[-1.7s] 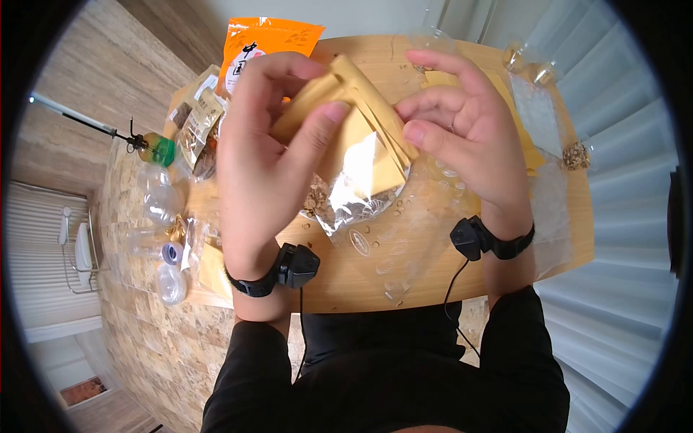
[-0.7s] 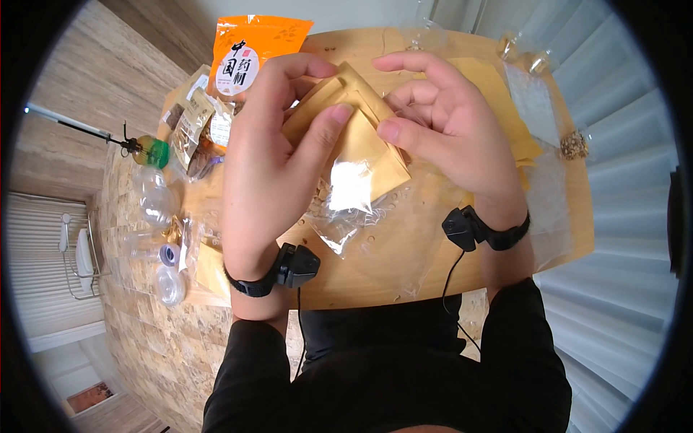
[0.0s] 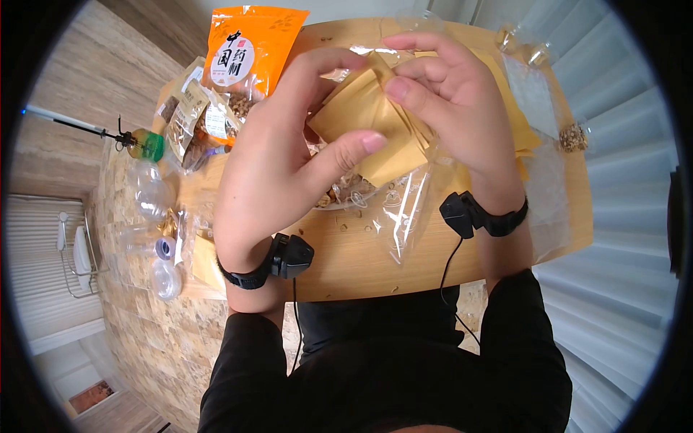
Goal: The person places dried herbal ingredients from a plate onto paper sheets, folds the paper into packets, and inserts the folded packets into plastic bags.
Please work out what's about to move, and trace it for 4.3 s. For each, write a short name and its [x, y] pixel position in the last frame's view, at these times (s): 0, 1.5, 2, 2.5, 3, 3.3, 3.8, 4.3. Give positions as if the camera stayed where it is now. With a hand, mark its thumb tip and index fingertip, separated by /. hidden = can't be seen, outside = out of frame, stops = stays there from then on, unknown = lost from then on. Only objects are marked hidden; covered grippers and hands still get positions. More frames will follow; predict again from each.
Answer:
folded yellow paper packet: [374, 121] [365, 70] [352, 108] [353, 126] [362, 140] [358, 123] [372, 126] [285, 274]
clear plastic bag: [395, 179] [355, 84] [346, 88] [349, 89] [358, 107] [359, 96] [378, 116] [267, 262]
left hand: [360, 123]/[354, 79] [282, 64]/[284, 67] [263, 55]/[269, 57] [275, 64]/[280, 51] [256, 70]/[279, 52] [285, 67]/[286, 55] [363, 92]/[334, 35] [233, 266]/[240, 257]
right hand: [389, 85]/[387, 45] [439, 52]/[422, 42] [444, 44]/[426, 36] [452, 50]/[433, 30] [491, 69]/[453, 55] [466, 70]/[442, 53] [481, 69]/[465, 61] [499, 164]/[435, 95]

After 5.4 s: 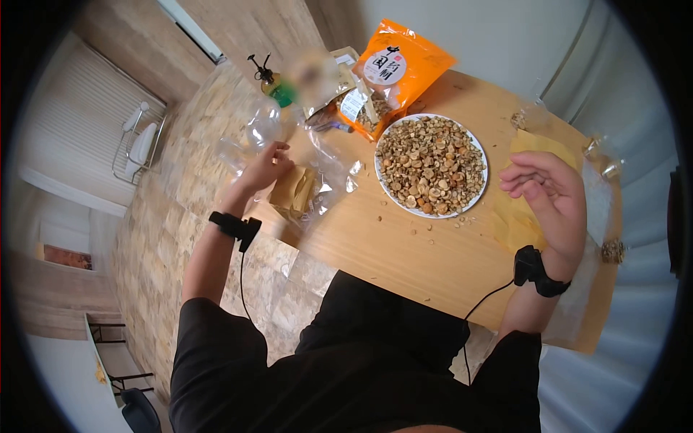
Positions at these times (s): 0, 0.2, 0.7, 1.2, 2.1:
folded yellow paper packet: [292, 189] [289, 186] [280, 176] [286, 177] [286, 177]
clear plastic bag: [312, 186] [322, 177] [306, 170] [301, 178] [301, 178]
yellow paper sheet: [533, 173] [533, 173] [533, 173] [533, 173] [573, 193]
left hand: [291, 163]/[285, 149] [317, 187]/[319, 159] [322, 197]/[322, 172] [384, 127]/[384, 145] [384, 135]/[379, 157]
right hand: [524, 181]/[514, 159] [521, 180]/[514, 156] [500, 198]/[493, 173] [511, 292]/[511, 276] [603, 241]/[601, 241]

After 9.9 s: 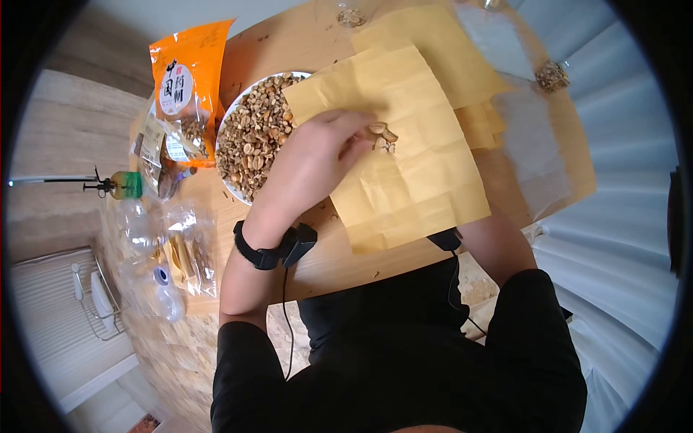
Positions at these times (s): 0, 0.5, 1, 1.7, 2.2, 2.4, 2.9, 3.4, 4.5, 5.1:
yellow paper sheet: hidden [383, 153] [340, 162] [330, 156] [328, 151] [331, 165] [329, 162] [326, 155] [315, 147] [313, 140]
left hand: [361, 141]/[365, 127] [304, 142]/[290, 125] [266, 148]/[271, 149] [270, 151]/[274, 142] [263, 153]/[267, 135] [246, 147]/[252, 133] [266, 152]/[259, 132] [270, 154]/[266, 137] [263, 156]/[260, 133] [264, 156]/[268, 141]

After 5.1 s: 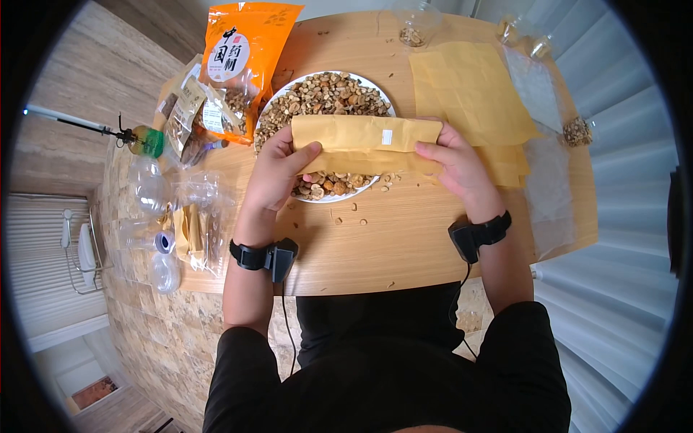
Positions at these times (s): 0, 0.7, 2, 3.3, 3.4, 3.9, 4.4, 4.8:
yellow paper sheet: [366, 143] [360, 153] [350, 192] [374, 199] stops
left hand: [316, 146]/[322, 133] [305, 141]/[310, 127] [343, 156]/[345, 154] [352, 161]/[349, 184] [353, 162]/[348, 186] [344, 158]/[343, 184] [349, 172]/[340, 188] [352, 190]/[349, 186]
right hand: [419, 144]/[412, 127] [421, 157]/[406, 150] [365, 220]/[351, 219] [374, 186]/[356, 192] [373, 187]/[356, 193] [375, 190]/[358, 191] [376, 191]/[358, 191] [380, 192]/[359, 192]

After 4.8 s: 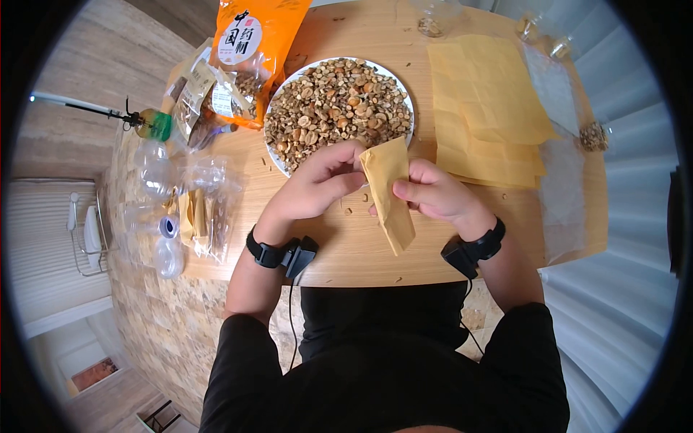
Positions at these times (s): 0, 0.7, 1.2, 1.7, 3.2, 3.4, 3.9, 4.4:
yellow paper sheet: [389, 194] [386, 194] [387, 191] [384, 197] [393, 162] stops
left hand: [364, 181]/[362, 176] [361, 169]/[360, 172] [362, 160]/[348, 175] [366, 160]/[349, 178] [376, 164]/[369, 140] [376, 166]/[371, 140] [378, 164]/[362, 182] [373, 158]/[379, 183]
right hand: [393, 185]/[371, 183] [389, 187]/[372, 188] [388, 186]/[372, 185] [386, 194]/[370, 190] [388, 183]/[374, 169] [391, 191]/[376, 182] [392, 176]/[382, 190] [392, 184]/[390, 209]

